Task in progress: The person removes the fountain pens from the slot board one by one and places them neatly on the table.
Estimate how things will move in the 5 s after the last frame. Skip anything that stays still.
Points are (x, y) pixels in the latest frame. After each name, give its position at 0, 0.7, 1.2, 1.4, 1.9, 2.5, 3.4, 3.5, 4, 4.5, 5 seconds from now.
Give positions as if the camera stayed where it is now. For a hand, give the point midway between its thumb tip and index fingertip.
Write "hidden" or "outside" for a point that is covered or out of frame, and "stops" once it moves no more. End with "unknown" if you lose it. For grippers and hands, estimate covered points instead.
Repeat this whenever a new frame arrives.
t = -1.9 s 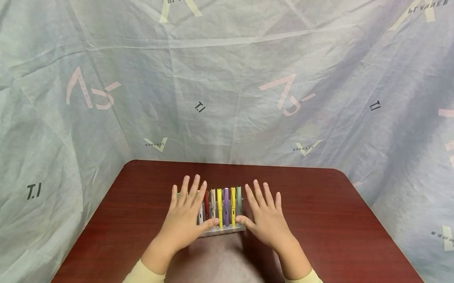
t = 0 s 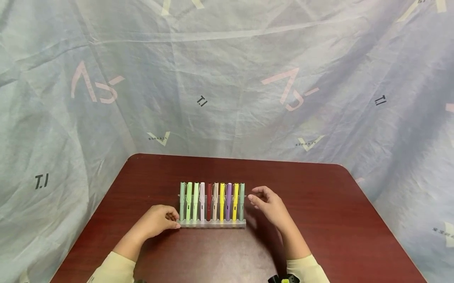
sage green fountain pen: (242, 202) (242, 202) (245, 200) (248, 197) (257, 205) (254, 214) (252, 216) (253, 216) (253, 217) (254, 225) (254, 225)
right hand: (253, 194) (244, 206) (245, 204) (249, 200) (258, 206) (256, 215) (253, 216) (253, 216) (253, 215) (242, 205) (236, 208)

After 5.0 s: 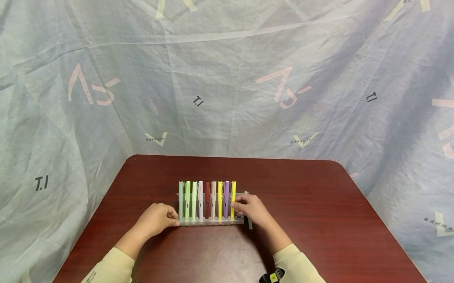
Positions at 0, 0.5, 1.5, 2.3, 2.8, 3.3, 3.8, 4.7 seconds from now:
yellow fountain pen: (233, 200) (236, 197) (256, 202) (254, 210) stops
right hand: (234, 205) (237, 201) (258, 204) (257, 210) (256, 210) (255, 199) (234, 203) (230, 201)

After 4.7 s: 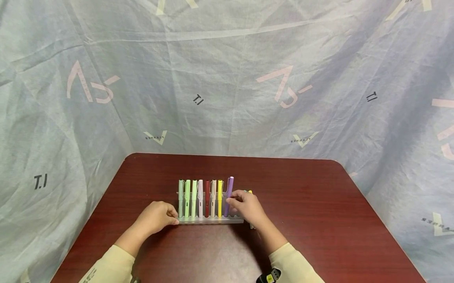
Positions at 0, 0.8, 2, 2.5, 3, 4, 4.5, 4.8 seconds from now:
purple fountain pen: (229, 197) (252, 193) (259, 209) (258, 210) (258, 210) (256, 200) stops
right hand: (230, 200) (252, 195) (261, 211) (260, 211) (261, 211) (229, 202) (222, 206) (222, 204)

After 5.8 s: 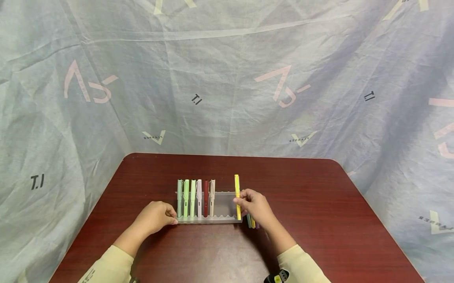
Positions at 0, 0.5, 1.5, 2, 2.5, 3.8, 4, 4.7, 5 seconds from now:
yellow fountain pen: (238, 197) (251, 197) (265, 209) (263, 210) (262, 210) (261, 203) stops
right hand: (239, 201) (252, 199) (266, 210) (265, 212) (264, 212) (228, 201) (218, 202) (215, 204) (219, 199)

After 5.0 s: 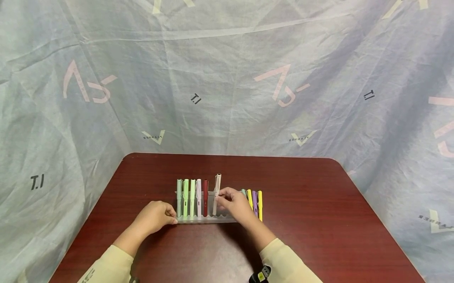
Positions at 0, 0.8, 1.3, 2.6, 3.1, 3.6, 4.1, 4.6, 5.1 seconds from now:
beige fountain pen: (216, 195) (235, 197) (247, 197) (267, 209) stops
right hand: (219, 198) (236, 200) (249, 200) (269, 210) (269, 210) (269, 204) (241, 199) (213, 202) (206, 206)

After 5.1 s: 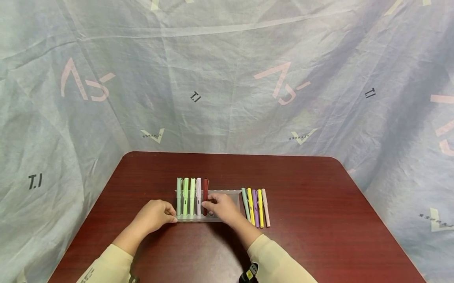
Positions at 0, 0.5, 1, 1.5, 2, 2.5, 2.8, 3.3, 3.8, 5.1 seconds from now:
dark red fountain pen: (206, 197) (210, 196) (219, 197) (230, 199) (241, 199) (259, 196) (270, 199) (271, 207) (269, 207) (269, 199)
right hand: (205, 205) (209, 200) (220, 202) (231, 203) (241, 202) (259, 199) (270, 201) (272, 209) (271, 209) (234, 199)

